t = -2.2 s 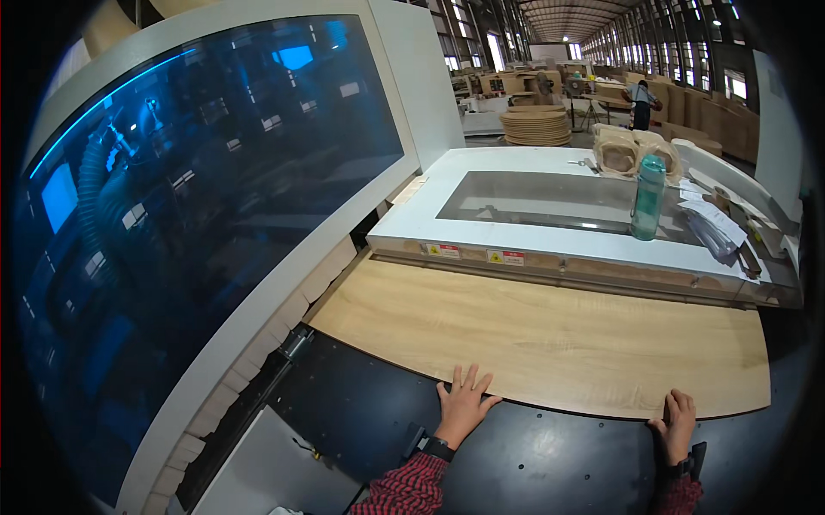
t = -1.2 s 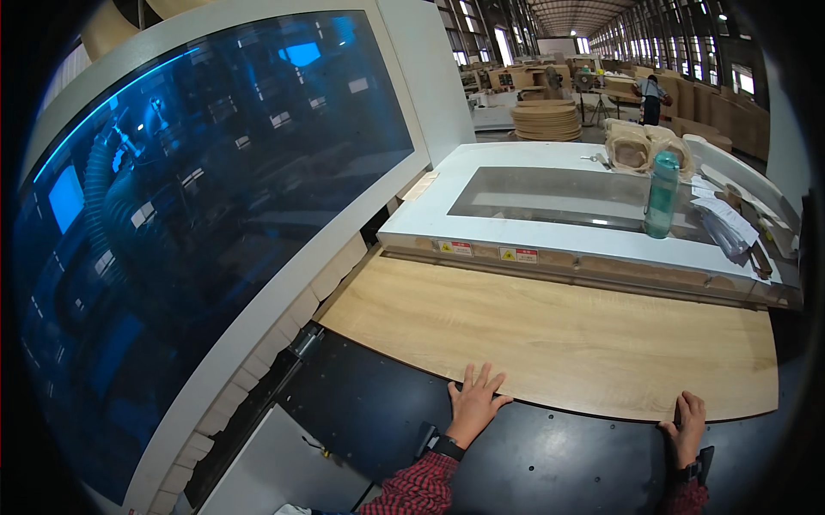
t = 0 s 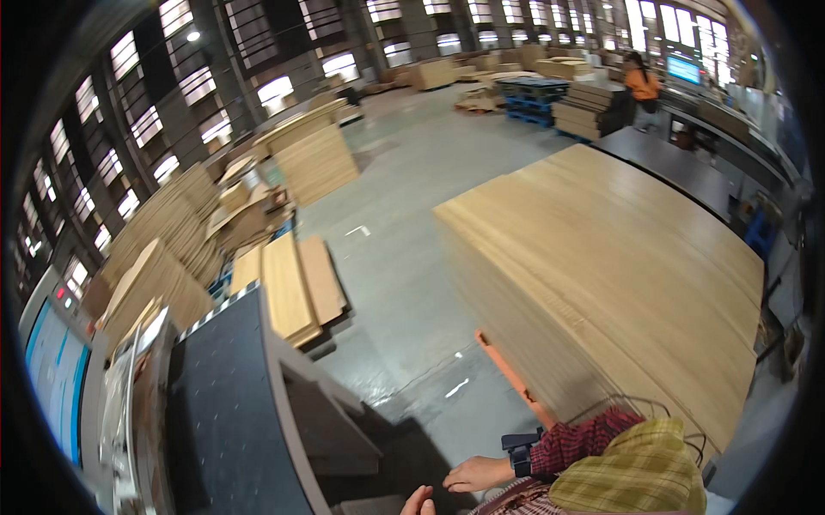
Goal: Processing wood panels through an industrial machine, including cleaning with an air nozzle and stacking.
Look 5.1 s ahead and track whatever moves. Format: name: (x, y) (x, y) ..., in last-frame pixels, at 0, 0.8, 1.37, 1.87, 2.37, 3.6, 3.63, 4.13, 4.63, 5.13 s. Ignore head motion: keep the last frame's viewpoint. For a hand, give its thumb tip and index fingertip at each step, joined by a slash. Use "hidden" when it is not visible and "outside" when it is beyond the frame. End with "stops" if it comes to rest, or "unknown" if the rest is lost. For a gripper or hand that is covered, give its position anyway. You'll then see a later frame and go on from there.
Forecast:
light oak wood panel: (567, 290) (567, 290) (567, 290) (567, 290) (567, 290) (567, 290) (567, 290) (551, 306) (550, 312) (560, 279)
left hand: (429, 502)/(427, 490) (374, 310)/(378, 310) (377, 264)/(380, 264) (353, 226)/(356, 227) (397, 176)/(401, 179) (467, 160)/(470, 164) (471, 159)/(474, 164) (516, 154)/(519, 159) (539, 146)/(540, 152) (544, 159)/(543, 166)
right hand: (453, 491)/(448, 486) (440, 365)/(442, 368) (385, 251)/(384, 254) (353, 213)/(352, 215) (374, 178)/(374, 180) (480, 155)/(479, 156) (483, 157)/(482, 159) (501, 190)/(505, 193) (500, 201)/(502, 198) (510, 179)/(513, 180)

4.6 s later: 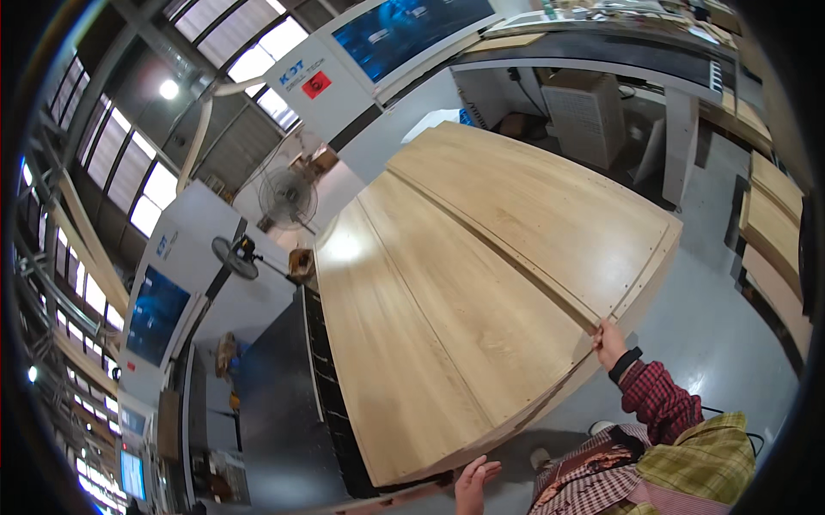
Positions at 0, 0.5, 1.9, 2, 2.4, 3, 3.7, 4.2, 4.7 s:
light oak wood panel: (535, 212) (524, 239) (538, 347) (534, 344) (513, 319) (483, 293) (476, 284) (464, 284) (461, 264)
left hand: (481, 469)/(485, 458) (489, 434)/(498, 428) (546, 507)/(550, 506) (536, 505)/(539, 500) (498, 460)/(483, 441) (475, 384)/(466, 370) (458, 363)/(451, 351) (447, 358)/(442, 347) (558, 352)/(548, 333)
right hand: (603, 321)/(600, 329) (583, 391)/(577, 392) outside outside outside (530, 465)/(530, 479) (495, 426)/(502, 444) (485, 424)/(492, 442) (637, 420)/(635, 429)

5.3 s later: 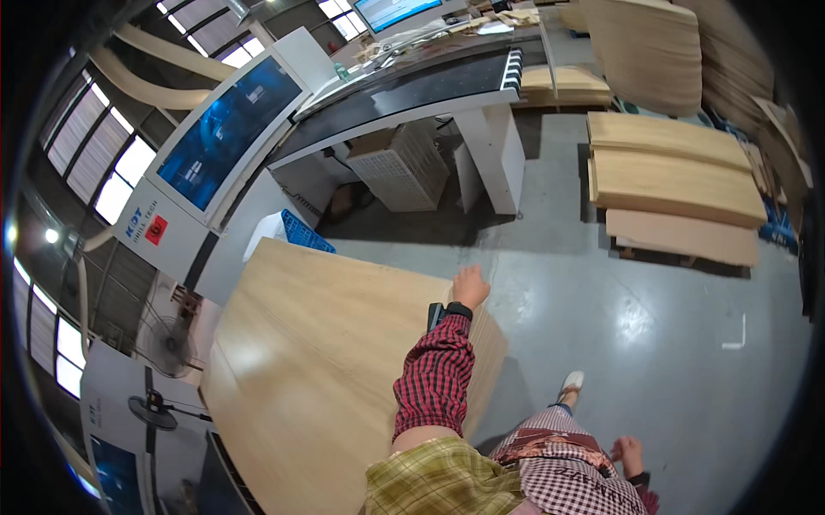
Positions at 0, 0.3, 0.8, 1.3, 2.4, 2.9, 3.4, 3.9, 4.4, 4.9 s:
light oak wood panel: (670, 136) (670, 136) (670, 136) (670, 136) (670, 136) (670, 136) (670, 136) (670, 136) (649, 150) (650, 154)
left hand: (479, 285)/(475, 276) (472, 301)/(468, 304) (570, 311)/(567, 311) (602, 259)/(600, 264) (623, 207)/(624, 214) (622, 181)/(622, 186) (601, 198)/(600, 199) (580, 203)/(572, 206) (580, 193)/(573, 189) (581, 187)/(575, 185)
right hand: (621, 440)/(615, 447) (639, 442)/(634, 447) (657, 411)/(653, 419) (684, 331)/(679, 335) (701, 275)/(697, 279) (709, 223)/(706, 227) (682, 233)/(681, 236) (604, 172)/(603, 175) (593, 152)/(593, 148) (598, 156)/(596, 150)

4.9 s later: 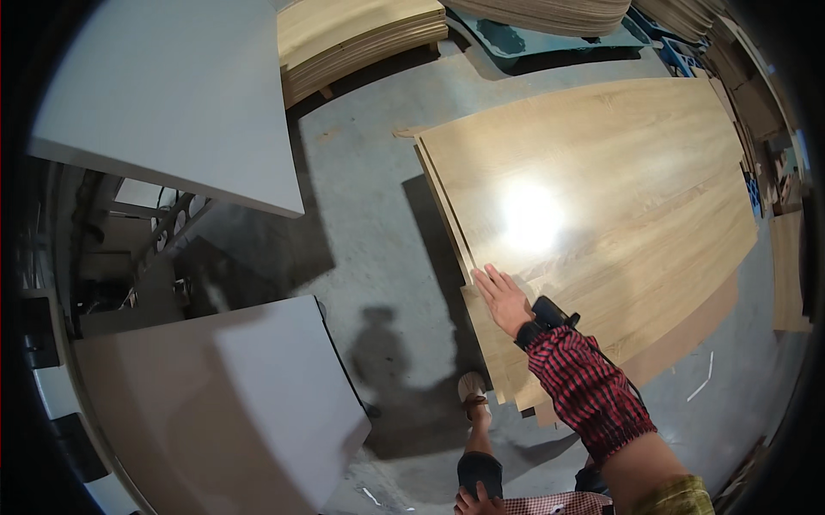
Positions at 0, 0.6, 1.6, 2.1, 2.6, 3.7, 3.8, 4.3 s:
light oak wood panel: (586, 174) (598, 185) (712, 286) (745, 283) (741, 264) (723, 253) (715, 271) (698, 324)
left hand: (495, 497)/(478, 484) (493, 494)/(472, 480) (686, 425)/(680, 413) (768, 375)/(757, 374) (769, 311)/(764, 310) (758, 330)/(753, 327) (751, 357)/(745, 352) (746, 396)/(745, 391)
right hand: (490, 299)/(479, 277) (534, 292)/(531, 295) (725, 428)/(721, 424) unknown

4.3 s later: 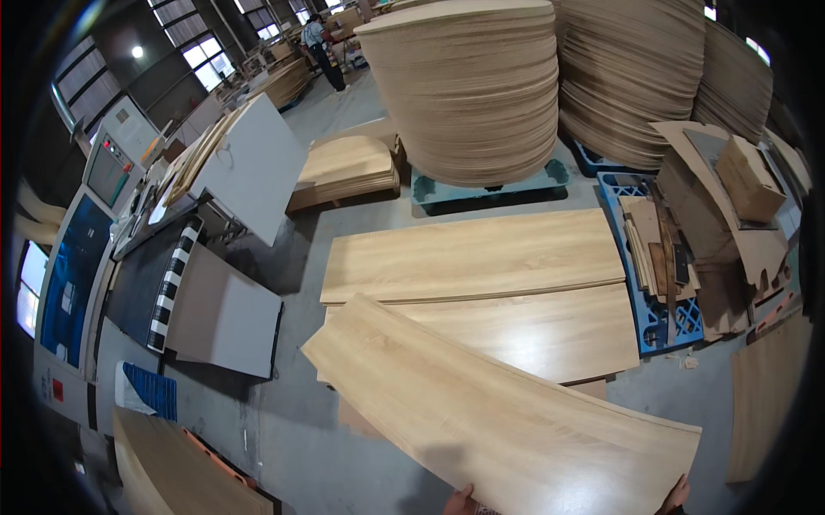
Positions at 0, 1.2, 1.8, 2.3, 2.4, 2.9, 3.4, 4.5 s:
light oak wood panel: (496, 418) (464, 345) stops
left hand: (472, 486)/(482, 487) (535, 454)/(534, 454) outside outside outside outside (205, 499)/(209, 500) (145, 404)/(149, 406)
right hand: (685, 474)/(681, 478) (595, 405)/(595, 408) (497, 467)/(501, 467) (441, 474)/(446, 471) (421, 470)/(426, 466) (224, 472)/(230, 473) (234, 460)/(240, 462) (117, 347)/(118, 345)

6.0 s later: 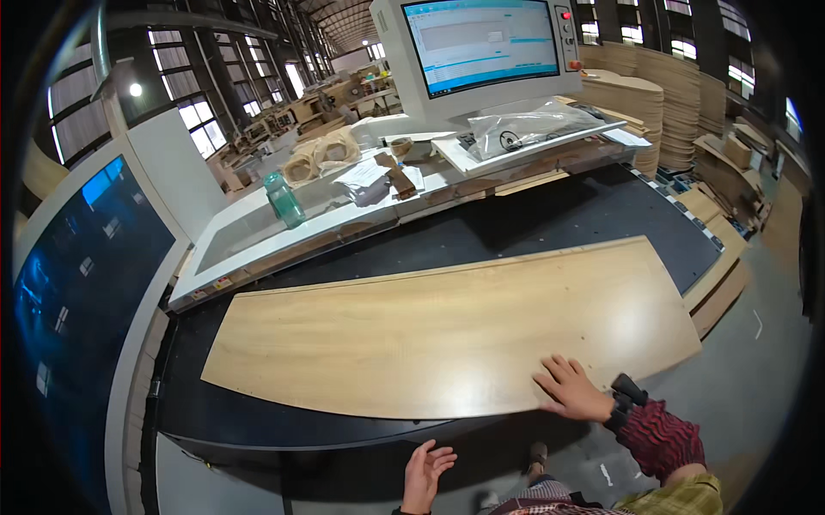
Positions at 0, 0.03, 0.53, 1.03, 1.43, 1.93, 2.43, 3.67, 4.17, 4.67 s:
light oak wood panel: (454, 337) (458, 344) (506, 404) (514, 416) (527, 439) (642, 465) (695, 481) hidden hidden hidden
left hand: (423, 449)/(436, 443) (423, 448)/(437, 442) (462, 477)/(476, 467) (360, 454)/(364, 442) (360, 454)/(353, 438) (471, 425)/(468, 396) (689, 450)/(689, 443) (681, 467)/(674, 471) (699, 397)/(696, 402) (702, 376)/(699, 379)
right hand: (543, 405)/(539, 377) (551, 412)/(547, 385) (624, 327)/(631, 320) (629, 335)/(636, 341) (654, 394)/(652, 405) unknown

